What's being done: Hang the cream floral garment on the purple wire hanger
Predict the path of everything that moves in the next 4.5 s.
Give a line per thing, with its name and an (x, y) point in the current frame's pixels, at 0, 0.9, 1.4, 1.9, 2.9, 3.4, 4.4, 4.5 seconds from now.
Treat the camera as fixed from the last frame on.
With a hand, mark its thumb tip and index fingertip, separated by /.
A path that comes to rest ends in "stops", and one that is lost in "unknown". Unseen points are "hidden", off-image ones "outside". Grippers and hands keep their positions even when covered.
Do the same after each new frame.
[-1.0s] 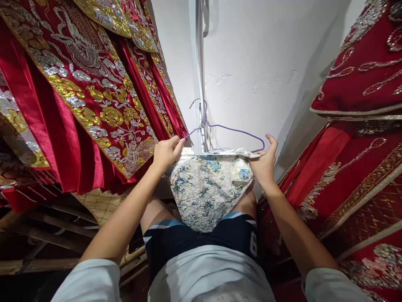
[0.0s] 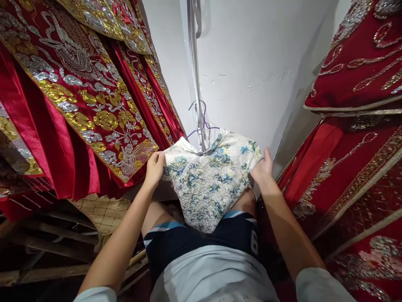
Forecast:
cream floral garment: (209, 176) (180, 209) (188, 187) (191, 178) (196, 172) (200, 181) (196, 176) (203, 179)
purple wire hanger: (205, 138) hidden hidden (198, 138) stops
right hand: (261, 148)/(245, 149) (223, 283)/(200, 221) (245, 191)/(226, 195) (204, 194)/(209, 200) (205, 146)/(202, 153) (202, 139)/(200, 149) (208, 177)/(209, 185) (206, 182)/(208, 191)

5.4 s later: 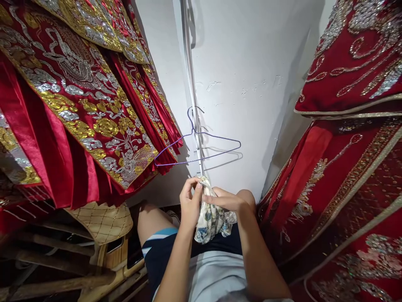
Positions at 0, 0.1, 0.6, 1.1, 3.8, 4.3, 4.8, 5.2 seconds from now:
cream floral garment: (210, 216) (208, 217) (235, 214) (236, 175) (169, 229) (191, 214) (196, 187) (199, 188)
purple wire hanger: (196, 144) (196, 144) (196, 144) (197, 144) (144, 187) (201, 171) (196, 144) (198, 144)
left hand: (199, 184)/(199, 183) (194, 184)/(195, 183) (216, 226)/(213, 233) (235, 203)/(224, 213) (152, 152)/(164, 165) (192, 169)/(199, 166) (178, 199)/(175, 195) (181, 205)/(181, 203)
right hand: (201, 197)/(202, 199) (200, 197)/(202, 197) (255, 189)/(253, 188) (240, 130)/(243, 135) (206, 191)/(194, 178) (258, 162)/(255, 165) (253, 151)/(245, 152) (265, 172)/(267, 175)

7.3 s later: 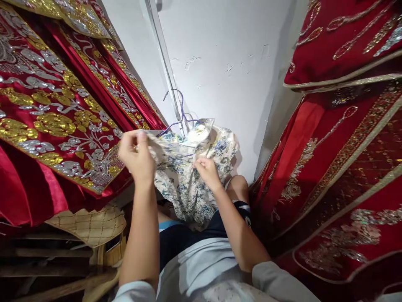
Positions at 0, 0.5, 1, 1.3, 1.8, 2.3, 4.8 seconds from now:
cream floral garment: (192, 172) (193, 179) (203, 202) (210, 214) (178, 193) (193, 184) hidden
left hand: (140, 133)/(143, 136) (151, 176)/(152, 180) (203, 179)/(201, 165) (195, 216)/(191, 223) (141, 195)/(142, 202) (150, 147)/(159, 154) unknown
right hand: (195, 164)/(196, 170) (204, 175)/(206, 181) (208, 168)/(200, 178) (211, 203)/(214, 205) (197, 154)/(194, 156) (212, 151)/(217, 156) (234, 178)/(216, 190)

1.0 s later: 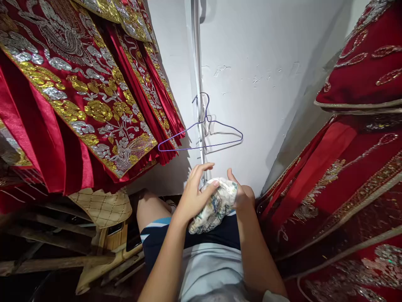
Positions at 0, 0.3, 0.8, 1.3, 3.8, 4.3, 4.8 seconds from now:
cream floral garment: (215, 204) (221, 218) (189, 192) (205, 186) hidden (186, 174) (192, 176)
purple wire hanger: (202, 134) (202, 134) (202, 134) (202, 134) hidden hidden (194, 136)
left hand: (219, 182)/(218, 168) (203, 217)/(198, 224) (155, 187)/(153, 194) (170, 144)/(176, 151) unknown
right hand: (223, 172)/(213, 181) (227, 206)/(227, 209) (212, 157)/(207, 159) (228, 156)/(232, 162) (252, 185)/(231, 194) (202, 191)/(202, 200) (205, 196)/(206, 201)

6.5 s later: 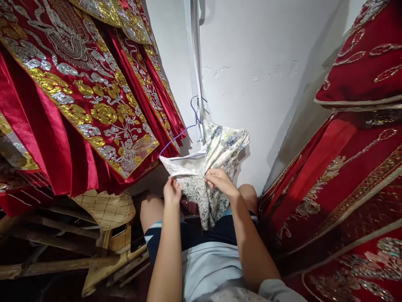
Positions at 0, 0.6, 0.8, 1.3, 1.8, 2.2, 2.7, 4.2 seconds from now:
cream floral garment: (207, 172) (213, 198) (213, 208) (198, 192) (201, 187) (203, 185) (204, 186) (199, 187)
left hand: (174, 169)/(175, 177) (212, 174)/(211, 164) (207, 186)/(210, 191) (169, 188)/(171, 187) (164, 167)/(165, 178) (168, 166)/(165, 175) (165, 167)/(166, 172) (154, 164)/(155, 172)

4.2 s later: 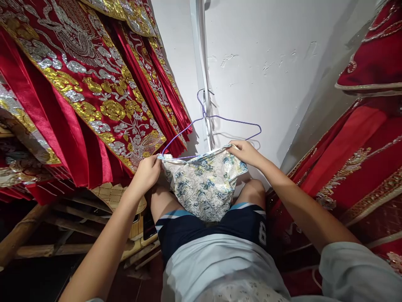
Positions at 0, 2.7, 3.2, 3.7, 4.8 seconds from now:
cream floral garment: (206, 181) hidden hidden (201, 168) (209, 161)

